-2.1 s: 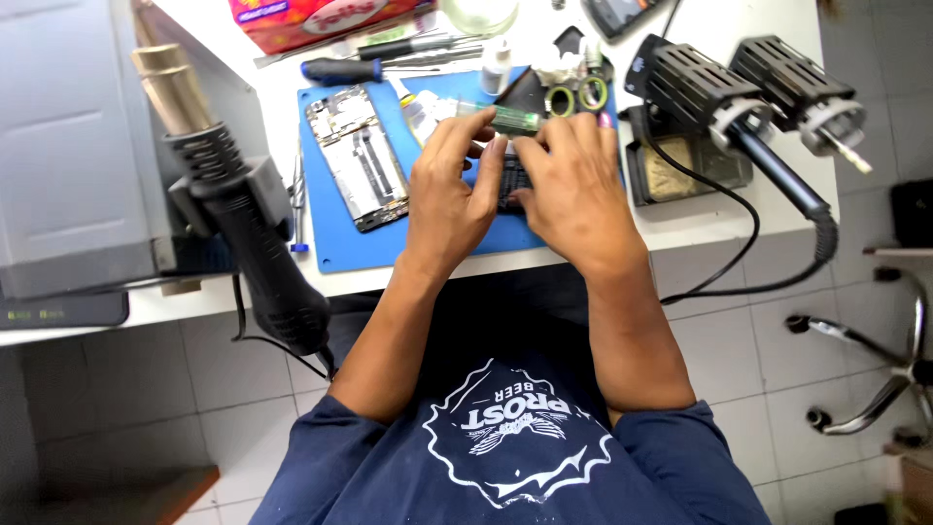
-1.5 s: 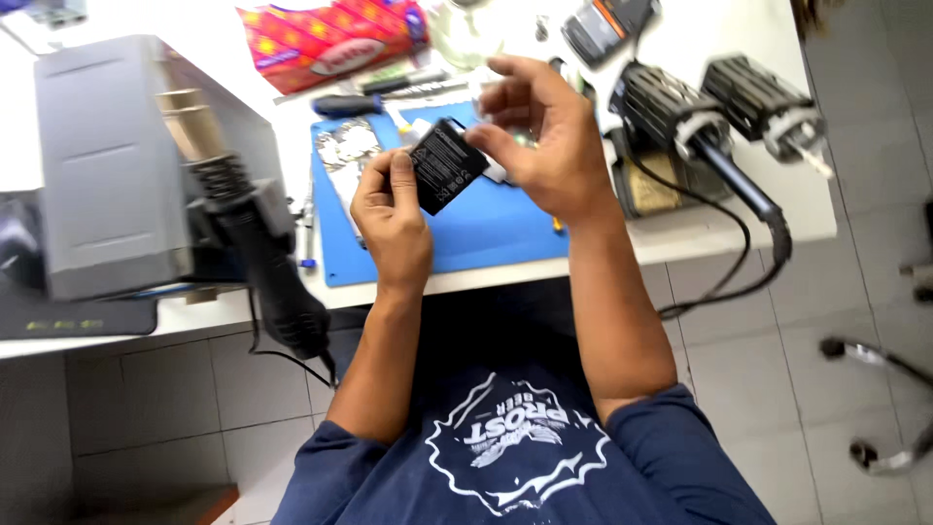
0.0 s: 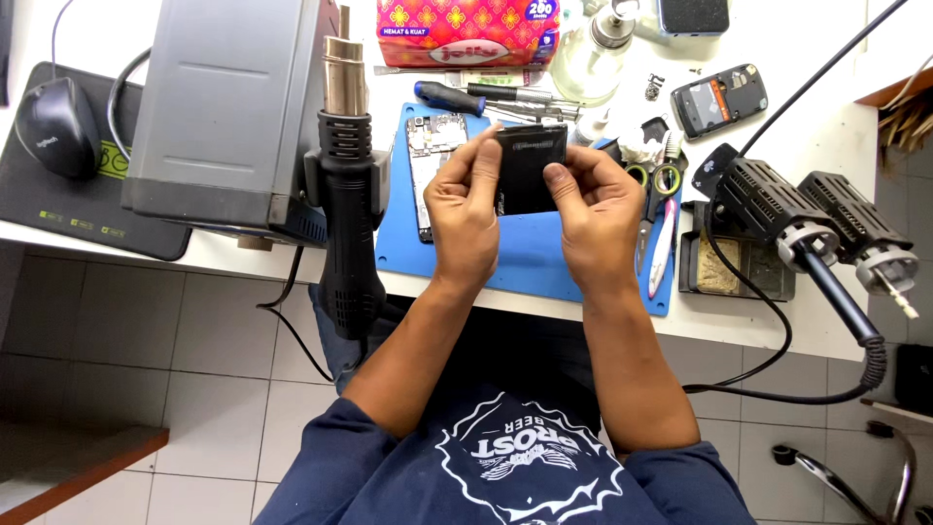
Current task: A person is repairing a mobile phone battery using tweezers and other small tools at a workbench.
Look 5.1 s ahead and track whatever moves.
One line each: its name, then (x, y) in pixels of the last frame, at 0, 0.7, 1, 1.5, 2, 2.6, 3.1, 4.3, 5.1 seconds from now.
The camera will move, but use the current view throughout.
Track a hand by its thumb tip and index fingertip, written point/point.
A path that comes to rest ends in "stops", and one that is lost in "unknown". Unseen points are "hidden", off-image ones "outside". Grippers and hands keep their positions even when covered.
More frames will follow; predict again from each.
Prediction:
black phone battery: (528, 169) (531, 180) (532, 182) (519, 181) (518, 182) (526, 200) (613, 226) (525, 217) (498, 206)
pink and white toothbrush: (665, 226) (665, 226) (665, 226) (665, 226) (665, 226) (665, 226) (681, 220) (610, 200) (599, 207)
left hand: (490, 146)/(492, 125) (489, 149)/(543, 158) (493, 160)/(546, 158) (474, 152)/(534, 155) (515, 165)/(509, 134) (560, 215)/(500, 135) (630, 264)/(619, 164) (552, 237)/(528, 208) (522, 227)/(508, 194)
right hand: (544, 161)/(547, 145) (535, 151)/(552, 153) (572, 133)/(552, 162) (576, 139)/(561, 140) (552, 176)/(549, 181) (572, 188)/(568, 168) (654, 241)/(681, 238) (615, 220)/(604, 198) (608, 228)/(601, 210)

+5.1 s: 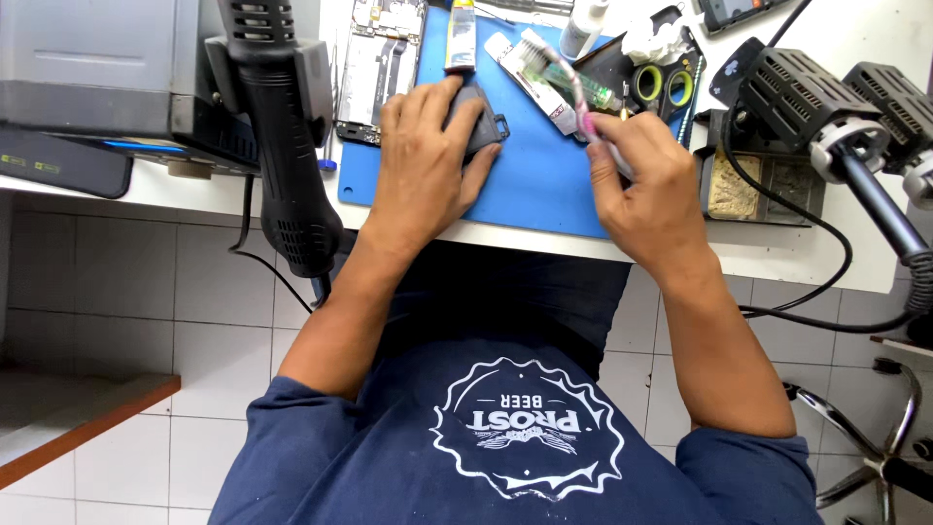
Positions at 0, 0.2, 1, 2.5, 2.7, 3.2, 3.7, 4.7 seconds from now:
black phone battery: (469, 124) (467, 126) (464, 117) (467, 121) (470, 120) (468, 118) (470, 120) (484, 106)
pink and white toothbrush: (585, 117) (567, 136) (539, 160) (545, 146) (553, 120) (543, 136) (553, 143) (576, 9)
left hand: (499, 148)/(480, 108) (493, 142)/(475, 111) (495, 133)/(475, 101) (489, 136)/(470, 99) (492, 140)/(475, 105) (493, 137)/(474, 107) (491, 135)/(473, 102) (515, 115)/(462, 47)
right hand: (596, 143)/(589, 122) (588, 171)/(580, 143) (584, 195)/(561, 154) (584, 183)/(556, 144) (590, 171)/(564, 126) (586, 190)/(561, 153) (596, 178)/(566, 150) (541, 78)/(553, 111)

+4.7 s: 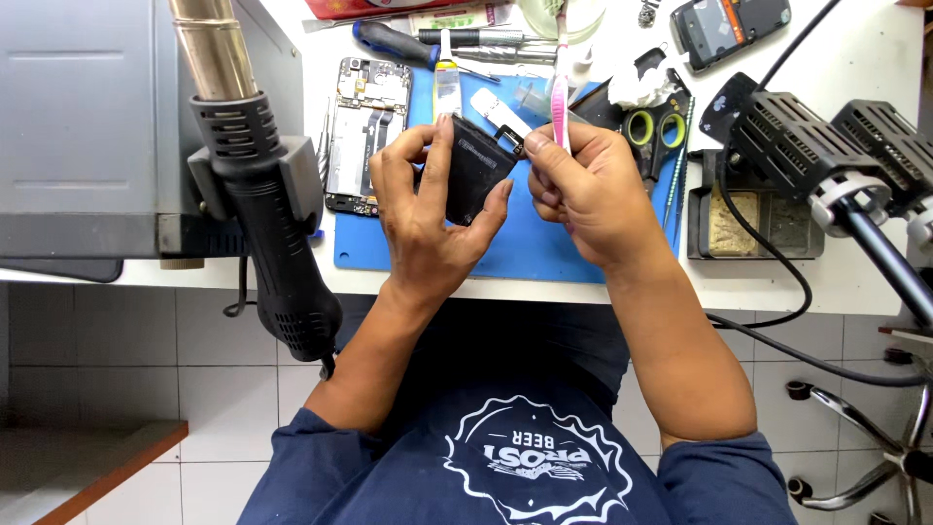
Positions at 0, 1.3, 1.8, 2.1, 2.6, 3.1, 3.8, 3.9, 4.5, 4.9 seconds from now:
black phone battery: (472, 171) (422, 152) (436, 146) (438, 141) (443, 155) (529, 179) (592, 205) (586, 200) (477, 143) (449, 123)
pink and white toothbrush: (560, 109) (507, 147) (484, 148) (496, 188) stops
green metal tweezers: (678, 163) (678, 163) (678, 163) (678, 163) (678, 163) (678, 163) (662, 143) (659, 140) (643, 120) (549, 118)
left hand: (505, 174)/(445, 119) (467, 150)/(375, 93) (391, 120)/(451, 87) (390, 113)/(454, 92) (436, 134)/(404, 71) (521, 150)/(527, 131) (596, 171)/(610, 161) (593, 165)/(606, 154) (466, 113)/(476, 75) (425, 96)/(437, 50)
right hand: (528, 137)/(543, 168) (531, 179)/(522, 134) (507, 193)/(498, 156) (502, 181)/(504, 151) (476, 208)/(473, 167) (605, 159)/(612, 135) (668, 161)/(668, 129) (669, 159)/(668, 128) (663, 103)/(652, 110) (546, 108)/(558, 107)

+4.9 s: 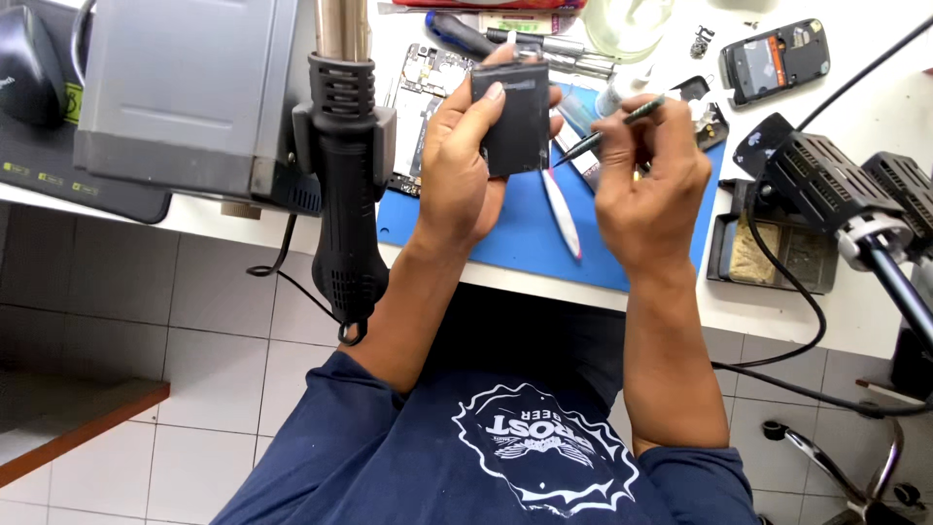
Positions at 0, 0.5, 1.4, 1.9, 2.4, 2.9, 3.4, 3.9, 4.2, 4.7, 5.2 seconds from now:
black phone battery: (513, 120) (530, 106) (549, 140) (549, 143) (552, 144) (558, 147) stops
green metal tweezers: (609, 128) (739, 81) (685, 106) (675, 110) (676, 105) (682, 95) (693, 100) (693, 103) (691, 102) (682, 101) (678, 88)
left hand: (499, 91)/(513, 51) (510, 69)/(536, 29) (549, 106)/(548, 67) (550, 111)/(548, 73) (554, 113)/(556, 76) (560, 115)/(565, 76) (561, 120)/(564, 79) (558, 121)/(562, 80) (556, 121)/(561, 79) (559, 119)/(565, 78) (564, 121)/(571, 80)
right hand: (616, 118)/(625, 119) (729, 64)/(727, 64) (634, 98)/(650, 88) (623, 105)/(640, 93) (624, 102)/(638, 94) (633, 95)/(648, 85) (641, 101)/(655, 89) (643, 102)/(655, 89) (641, 102)/(653, 89) (624, 101)/(643, 89) (636, 93)/(641, 80)

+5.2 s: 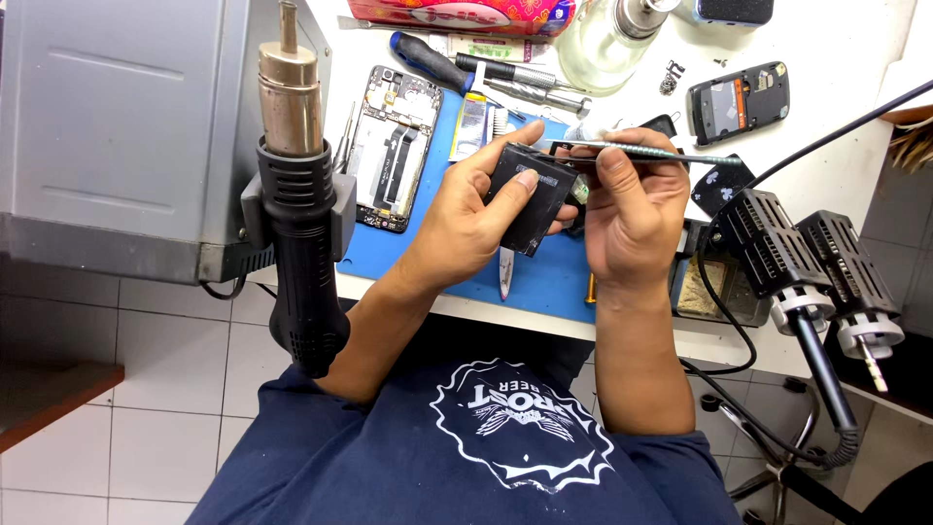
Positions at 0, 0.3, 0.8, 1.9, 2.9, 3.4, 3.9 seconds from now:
black phone battery: (529, 197) (532, 197) (533, 193) (514, 197) (510, 183) (508, 183) (505, 193)
green metal tweezers: (647, 152) (643, 146) (628, 147) (575, 183) (645, 173) (602, 191) (597, 188)
left hand: (534, 176)/(544, 125) (536, 175)/(545, 123) (537, 174)/(549, 119) (515, 173)/(542, 142) (508, 160)/(533, 128) (512, 158)/(535, 122) (513, 169)/(539, 140)
right hand: (607, 153)/(613, 138) (611, 146)/(611, 133) (607, 137)/(599, 137) (538, 165)/(546, 147) (602, 167)/(596, 147) (548, 171)/(567, 154) (544, 175)/(559, 157)

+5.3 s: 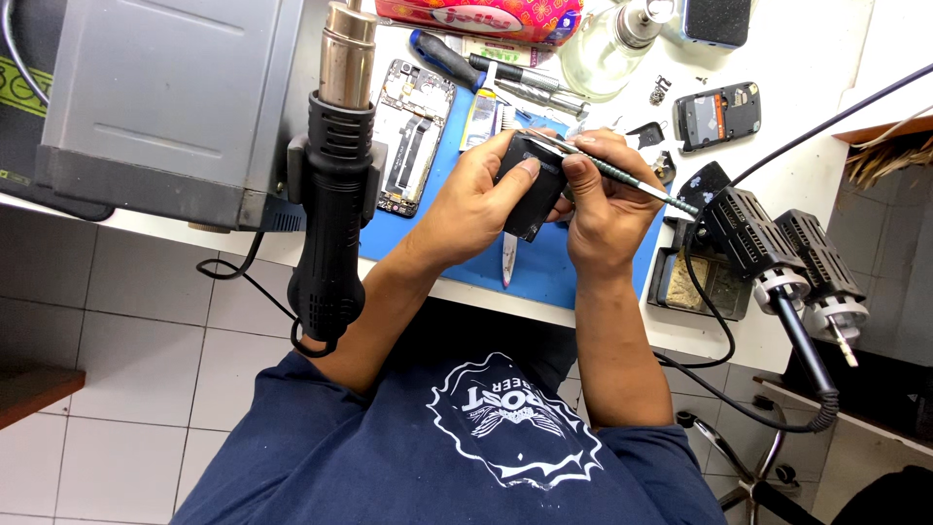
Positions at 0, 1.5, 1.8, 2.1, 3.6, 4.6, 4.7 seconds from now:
black phone battery: (531, 185) (538, 182) (534, 189) (533, 207) (533, 219) (524, 213) (523, 213)
green metal tweezers: (612, 172) (658, 197) (651, 197) (652, 189) (647, 197) (621, 209) (620, 208)
left hand: (542, 165)/(569, 149) (542, 162)/(567, 125) (545, 168)/(563, 144) (556, 181)/(556, 174) (549, 199)/(548, 200) (540, 186)/(540, 187) (541, 185)/(541, 186)
right hand: (573, 154)/(580, 147) (629, 181)/(633, 165) (615, 181)/(620, 163) (604, 174)/(610, 159) (593, 184)/(598, 178) (558, 188)/(573, 180) (557, 190)/(569, 180)

